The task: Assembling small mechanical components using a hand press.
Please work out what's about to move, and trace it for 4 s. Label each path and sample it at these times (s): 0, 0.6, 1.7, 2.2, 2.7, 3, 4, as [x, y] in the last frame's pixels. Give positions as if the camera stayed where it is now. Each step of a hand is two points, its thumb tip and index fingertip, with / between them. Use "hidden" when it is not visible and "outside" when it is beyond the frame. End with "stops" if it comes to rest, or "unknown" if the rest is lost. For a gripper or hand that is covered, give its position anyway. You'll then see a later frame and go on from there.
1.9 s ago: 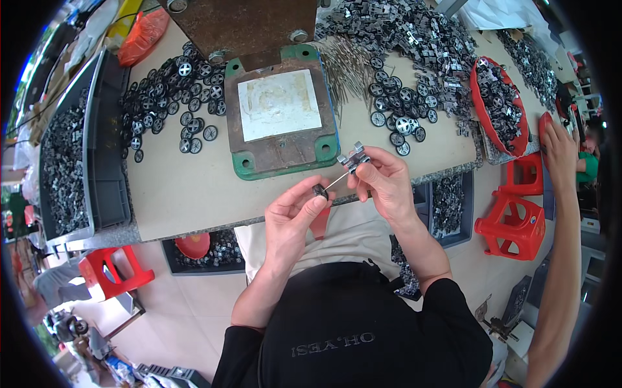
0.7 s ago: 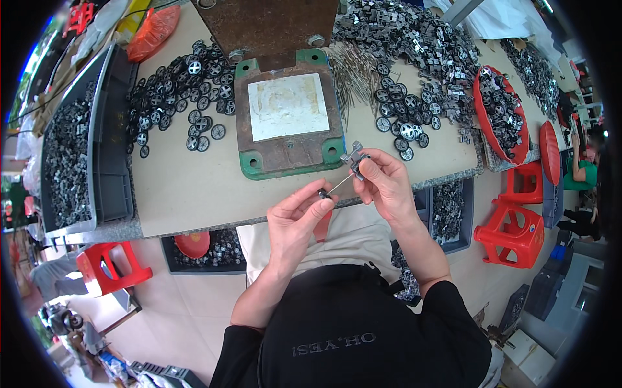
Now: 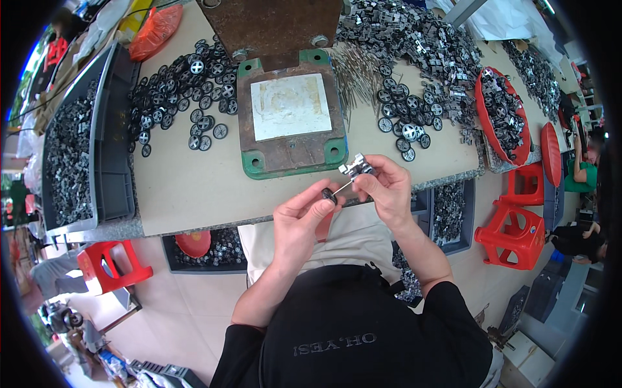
gray toy chassis: [357, 168] [340, 177] [328, 191] [333, 194] [335, 192] [335, 192] [324, 183]
black spoked wheel: [385, 125] [385, 125] [374, 136] [350, 184] [356, 185] [354, 189] [344, 176]
left hand: [327, 201]/[328, 180] [327, 199]/[323, 178] [318, 193]/[323, 184] [327, 197]/[331, 187] [328, 196]/[329, 184] [328, 197]/[328, 183] [322, 191]/[322, 177]
right hand: [357, 179]/[356, 161] [341, 186]/[341, 172] [379, 144]/[376, 131] [353, 195]/[344, 175] [360, 199]/[349, 174] [359, 203]/[347, 179] [346, 190]/[343, 178]

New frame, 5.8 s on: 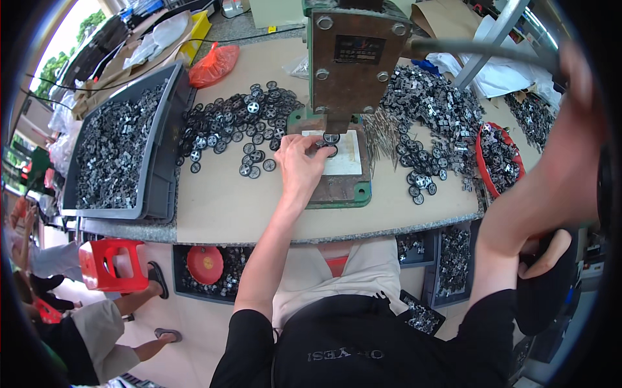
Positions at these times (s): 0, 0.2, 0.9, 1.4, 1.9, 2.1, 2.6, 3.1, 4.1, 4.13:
black wheel with metal axle: [330, 150] [337, 154] [368, 233] hidden hidden hidden hidden hidden hidden hidden
gray toy chassis: [324, 145] [330, 147] [363, 220] [488, 143] hidden hidden hidden hidden hidden hidden
black spoked wheel: [331, 138] [338, 140] [362, 210] [489, 133] hidden hidden hidden hidden hidden hidden
hand press lever: [486, 49] [481, 134] hidden hidden hidden hidden hidden hidden hidden hidden
black spoked wheel: [245, 170] [245, 170] [245, 170] [242, 170] [285, 199] [314, 220] [339, 227] [343, 228] [354, 228] [355, 228]
thin metal axle: hidden hidden hidden hidden hidden [388, 173] [387, 191] [374, 198] [371, 217] [371, 217]
left hand: [346, 156]/[334, 143] [336, 154]/[321, 142] [354, 225]/[356, 211] [251, 166]/[239, 154] [274, 193]/[281, 183] [307, 220]/[313, 208] [332, 230]/[336, 212] [337, 232]/[342, 214] [348, 233]/[352, 214] [348, 232]/[353, 214]
right hand: [572, 271]/[563, 207] [533, 317]/[532, 293] [376, 234]/[371, 195] [478, 153]/[489, 139] [390, 165]/[384, 159] [397, 177]/[394, 174] [392, 194]/[398, 194] [387, 194]/[393, 193] [374, 218]/[367, 216] [371, 220]/[365, 218]

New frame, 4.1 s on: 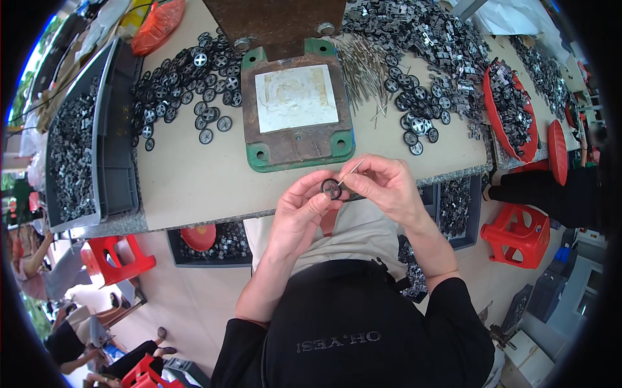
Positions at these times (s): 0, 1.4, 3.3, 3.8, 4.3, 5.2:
gray toy chassis: hidden [417, 127] [383, 158] [377, 162] [370, 163] [373, 169]
left hand: [323, 196]/[327, 170] [331, 193]/[336, 173] [338, 193]/[337, 173] [337, 192]/[335, 173] [336, 193]/[330, 173] [339, 199]/[332, 175]
right hand: [350, 179]/[342, 176] [414, 129]/[422, 113] [389, 135]/[379, 135] [383, 141]/[376, 140] [379, 150]/[376, 145] [381, 164]/[378, 151]

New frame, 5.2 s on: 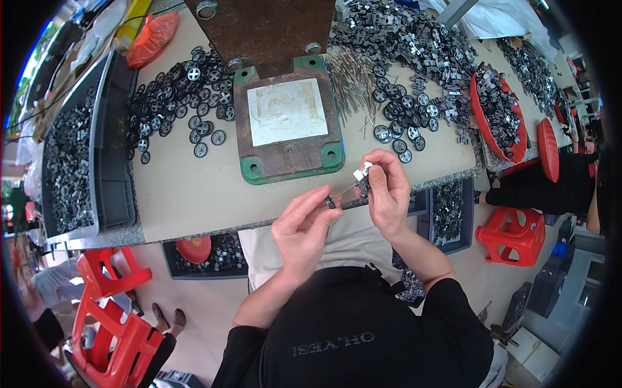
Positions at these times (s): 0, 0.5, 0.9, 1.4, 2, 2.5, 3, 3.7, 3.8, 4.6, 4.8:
black spoked wheel: [329, 203] [324, 199] [321, 198] hidden hidden [313, 194] [311, 192] hidden hidden hidden hidden
gray toy chassis: [363, 178] [359, 179] [332, 191] [328, 197] [324, 193] [327, 193] [326, 189] [282, 105] [280, 102] [282, 113] [283, 97]
black spoked wheel: [381, 132] [381, 132] [381, 132] [370, 154] [354, 182] [351, 184] [346, 178] [269, 91] [268, 88] [275, 102] [278, 87]
left hand: [332, 208]/[324, 185] [326, 207]/[321, 185] [325, 202]/[319, 178] [319, 199]/[322, 179] [313, 196]/[310, 175] [319, 201]/[311, 178] [319, 196]/[311, 175] [278, 119]/[267, 106] [276, 113]/[265, 101] [279, 121]/[269, 110] [279, 109]/[270, 99]
right hand: [371, 173]/[368, 160] [359, 185]/[353, 178] [346, 199]/[340, 180] [370, 161]/[370, 142] [361, 189]/[348, 169] [355, 195]/[344, 171] [343, 190]/[340, 172] [343, 177]/[341, 145] [347, 176]/[345, 147] unknown

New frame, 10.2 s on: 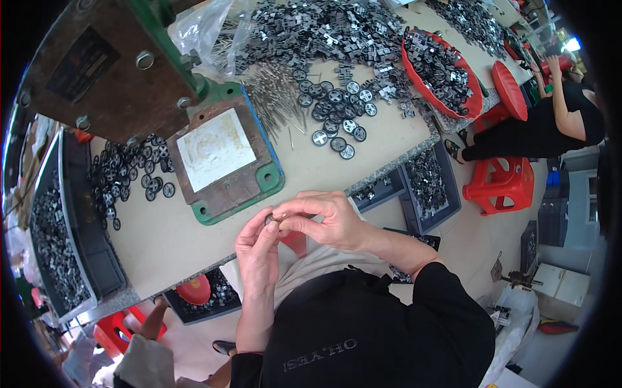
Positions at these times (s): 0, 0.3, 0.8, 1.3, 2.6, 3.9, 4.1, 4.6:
gray toy chassis: [386, 92] [383, 86] [380, 79] [303, 182] [294, 194] [302, 208] [298, 202] [305, 224]
left hand: [271, 226]/[268, 207] [269, 227]/[267, 208] [270, 228]/[268, 208] [279, 224]/[271, 205] [280, 228]/[261, 211] [281, 228]/[263, 210] [283, 232]/[267, 213] [281, 233]/[265, 213]
right hand: [290, 220]/[283, 209] [375, 107]/[375, 99] [376, 93]/[381, 73] [314, 184]/[303, 170] [305, 201]/[297, 188] [305, 207]/[296, 198] [305, 208]/[295, 198] [316, 209]/[303, 206]

